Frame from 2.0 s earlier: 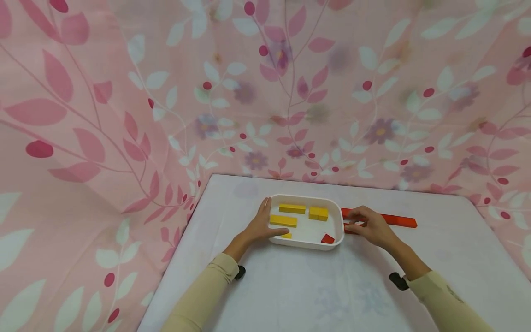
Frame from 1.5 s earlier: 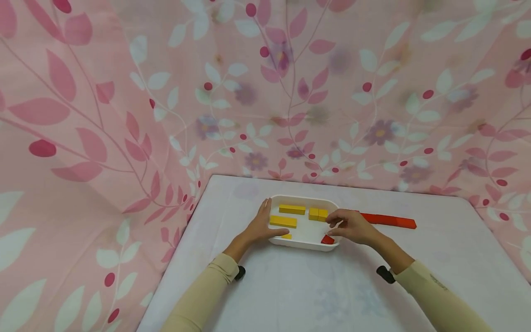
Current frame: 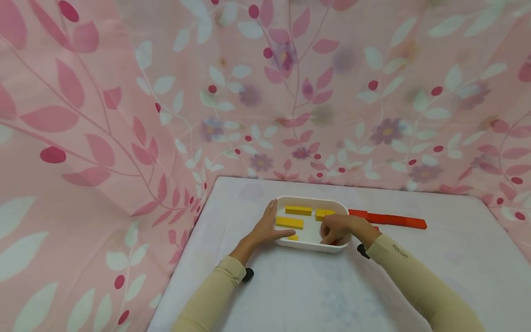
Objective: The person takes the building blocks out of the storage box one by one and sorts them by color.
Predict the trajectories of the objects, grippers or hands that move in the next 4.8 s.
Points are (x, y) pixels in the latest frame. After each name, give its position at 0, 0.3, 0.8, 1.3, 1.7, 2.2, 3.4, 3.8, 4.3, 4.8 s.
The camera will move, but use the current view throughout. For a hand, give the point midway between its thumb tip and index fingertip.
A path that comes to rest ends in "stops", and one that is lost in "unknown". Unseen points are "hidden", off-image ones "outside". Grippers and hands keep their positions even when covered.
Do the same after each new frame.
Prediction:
small red block: hidden hidden hidden (324, 226) (332, 217) (356, 215) (386, 233) stops
right hand: (323, 245) (322, 245) (318, 244) (316, 228) (326, 219) (351, 217) (380, 236) (379, 234) (361, 222) (316, 222)

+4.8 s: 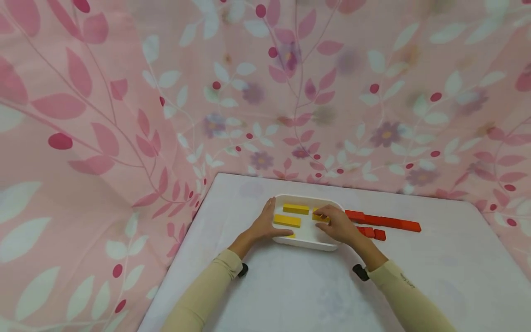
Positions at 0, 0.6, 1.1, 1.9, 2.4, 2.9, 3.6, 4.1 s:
long yellow block: (287, 220) (287, 220) (287, 221) (287, 224) (287, 224) (288, 221) (299, 212) (319, 219)
right hand: (314, 221) (292, 225) (289, 224) (288, 227) (288, 227) (290, 223) (303, 215) (322, 222)

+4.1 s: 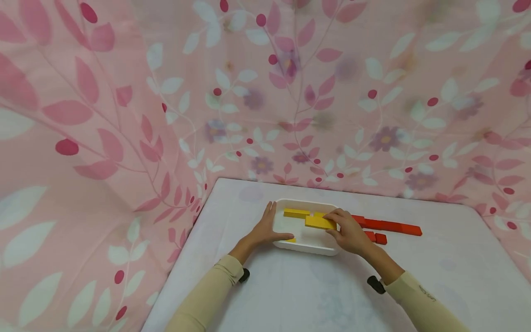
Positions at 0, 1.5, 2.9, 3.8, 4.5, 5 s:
long yellow block: (319, 222) (361, 249) (363, 247) stops
right hand: (322, 226) (366, 255) (365, 255) (333, 229) (307, 220) (300, 216)

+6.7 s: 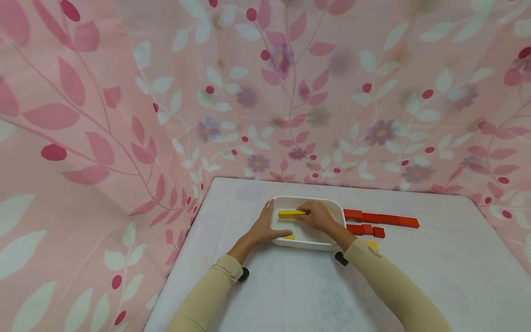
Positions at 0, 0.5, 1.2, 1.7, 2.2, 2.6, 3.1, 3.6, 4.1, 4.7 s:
long yellow block: (293, 215) (294, 216) (306, 219) (326, 212) (356, 223) (385, 236) (396, 247) (393, 248) stops
right hand: (294, 216) (295, 217) (312, 220) (332, 214) (361, 224) (392, 238) (401, 249) (397, 253) (395, 251) (397, 238)

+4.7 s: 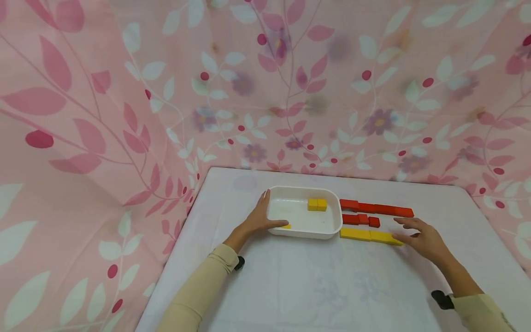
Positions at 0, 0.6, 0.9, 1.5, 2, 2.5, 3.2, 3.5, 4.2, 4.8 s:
right hand: (392, 229) (368, 216) (350, 209) (324, 207) (312, 204) (308, 202) (305, 206) (303, 210) (300, 205) (303, 202)

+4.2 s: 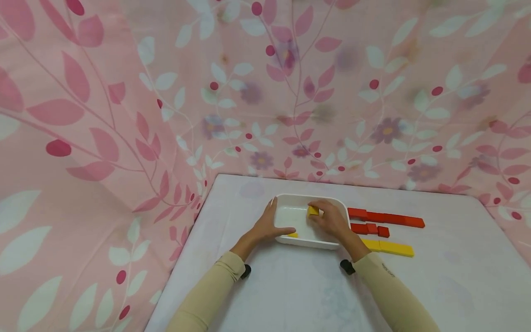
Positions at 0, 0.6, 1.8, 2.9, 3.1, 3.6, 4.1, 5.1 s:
small yellow cube: (314, 211) (316, 212) (382, 226) (422, 249) stops
right hand: (307, 212) (310, 210) (378, 227) (416, 251) (415, 251) (414, 251) (419, 242) (336, 215)

